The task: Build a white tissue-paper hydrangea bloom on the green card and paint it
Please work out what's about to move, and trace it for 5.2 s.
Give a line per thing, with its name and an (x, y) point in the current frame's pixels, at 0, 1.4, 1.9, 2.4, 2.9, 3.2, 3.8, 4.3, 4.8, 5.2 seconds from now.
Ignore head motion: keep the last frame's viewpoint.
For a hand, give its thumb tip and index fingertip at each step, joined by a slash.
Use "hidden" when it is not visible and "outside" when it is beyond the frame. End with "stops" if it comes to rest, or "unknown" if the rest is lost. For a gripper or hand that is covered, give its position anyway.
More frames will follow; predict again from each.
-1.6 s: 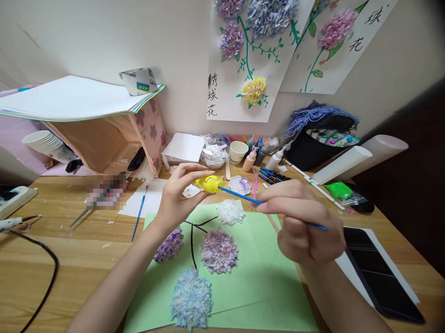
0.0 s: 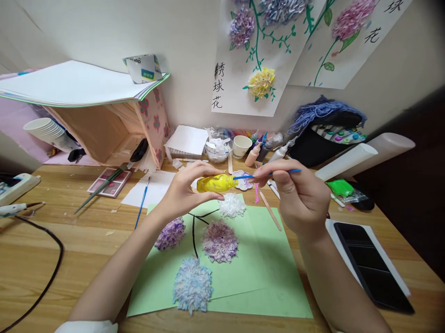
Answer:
yellow paint bottle: (216, 184) (213, 180) (214, 180) (214, 181) (208, 174) (203, 169) (196, 162) (201, 164) (200, 164) (207, 169)
blue paintbrush: (263, 175) (256, 172) (255, 173) (261, 171) (264, 164) (264, 159) (282, 171) (276, 190) (278, 189) (273, 187)
left hand: (224, 200)/(224, 175) (225, 193)/(222, 170) (223, 192)/(222, 170) (223, 192)/(223, 172) (220, 186)/(215, 164) (215, 179)/(209, 159) (209, 171)/(201, 156) (211, 172)/(204, 157) (211, 174)/(205, 156) (216, 174)/(209, 165)
right hand: (277, 172)/(258, 176) (268, 166)/(252, 171) (267, 166)/(252, 173) (277, 162)/(260, 169) (291, 154)/(274, 160) (297, 150)/(282, 155) (311, 170)/(298, 173) (291, 188)/(283, 190) (296, 188)/(286, 190) (289, 188)/(280, 188)

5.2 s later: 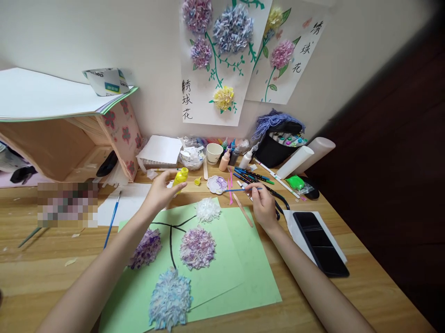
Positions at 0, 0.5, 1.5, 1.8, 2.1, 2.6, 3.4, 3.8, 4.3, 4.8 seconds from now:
yellow paint bottle: (180, 179) (188, 178) stops
blue paintbrush: (241, 190) (236, 183) (240, 181) (245, 180) (246, 189) (241, 198) (246, 193) (248, 198) (247, 201) (247, 197)
white flower-shaped paint palette: (217, 184) (217, 184) (219, 185) (217, 181) (211, 185) (204, 191) (208, 192) stops
left hand: (189, 183)/(183, 174) (195, 183)/(188, 173) (215, 176)/(213, 176) (209, 173)/(208, 176) (205, 178)/(201, 182) (200, 186)/(196, 188) stops
right hand: (254, 188)/(247, 189) (245, 178)/(239, 182) (247, 174)/(243, 180) (256, 174)/(250, 179) (262, 182)/(253, 189) (256, 196)/(247, 202) (260, 193)/(250, 200) (263, 192)/(253, 200) (261, 196)/(251, 203) (258, 197)/(248, 202)

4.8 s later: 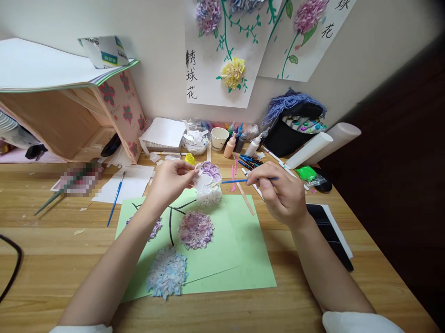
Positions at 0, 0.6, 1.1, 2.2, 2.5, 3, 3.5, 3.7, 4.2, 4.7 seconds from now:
blue paintbrush: (247, 180) (244, 181) (247, 181) (249, 174) (252, 168) (263, 164) (250, 166) (254, 166) (259, 165) (262, 165)
white flower-shaped paint palette: (207, 177) (207, 176) (208, 177) (210, 177) (209, 173) (206, 171) (207, 168) (206, 168) stops
left hand: (201, 170)/(199, 172) (203, 171)/(199, 173) (205, 172)/(200, 173) (205, 172)/(200, 173) (202, 169)/(198, 170) (200, 166)/(194, 168) (199, 165)/(194, 168) (197, 164)/(192, 168) stops
right hand: (259, 182)/(248, 186) (258, 180)/(248, 186) (259, 178)/(250, 185) (267, 164)/(254, 172) (273, 152)/(263, 162) (291, 149)/(279, 158) (277, 152)/(269, 159) (280, 151)/(273, 159) (287, 154)/(276, 161) (290, 159)/(279, 162)

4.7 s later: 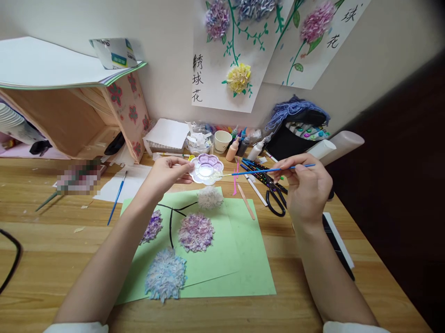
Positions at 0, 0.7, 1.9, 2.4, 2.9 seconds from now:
blue paintbrush: (266, 170) (266, 170) (262, 164) (276, 156) (277, 156)
white flower-shaped paint palette: (207, 169) (206, 170) (206, 167) (229, 176) (226, 175)
left hand: (199, 165)/(194, 168) (198, 166)/(193, 169) (199, 163)/(192, 167) (225, 171)/(223, 177) (194, 171)/(184, 163)
right hand: (295, 165)/(283, 168) (295, 163)/(282, 166) (288, 158)/(278, 159) (320, 152)/(311, 152) (323, 152)/(312, 152)

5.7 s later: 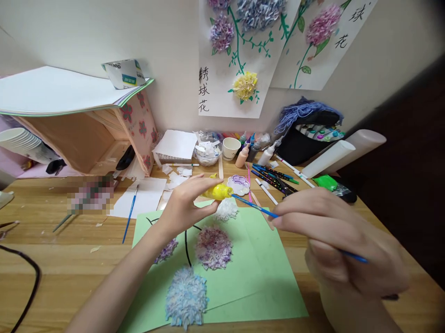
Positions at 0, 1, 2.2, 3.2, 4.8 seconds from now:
blue paintbrush: (285, 219) (270, 209) (291, 183) (280, 189) hidden
left hand: (216, 200)/(226, 182) (221, 205)/(234, 187) (219, 201)/(229, 185) (216, 195)/(217, 180) (215, 194)/(219, 181)
right hand: (309, 245)/(273, 237) (276, 214)/(259, 220) (332, 163)/(300, 179) (303, 181)/(292, 187) unknown

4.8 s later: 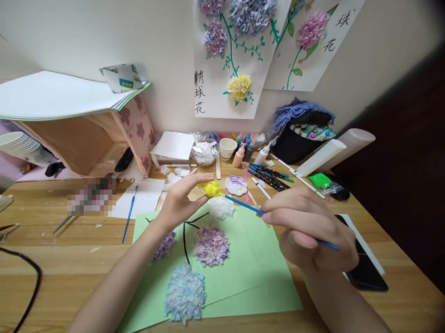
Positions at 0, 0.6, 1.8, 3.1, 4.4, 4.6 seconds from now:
yellow paint bottle: (211, 190) (215, 193) (215, 192) (206, 185) (204, 182) (204, 182)
blue paintbrush: hidden (239, 212) (253, 200) (277, 229) (267, 214) (286, 198)
left hand: (210, 193)/(214, 181) (213, 196)/(220, 185) (213, 196)/(220, 184) (213, 192)/(206, 178) (212, 189)/(200, 178) (211, 188)/(200, 178)

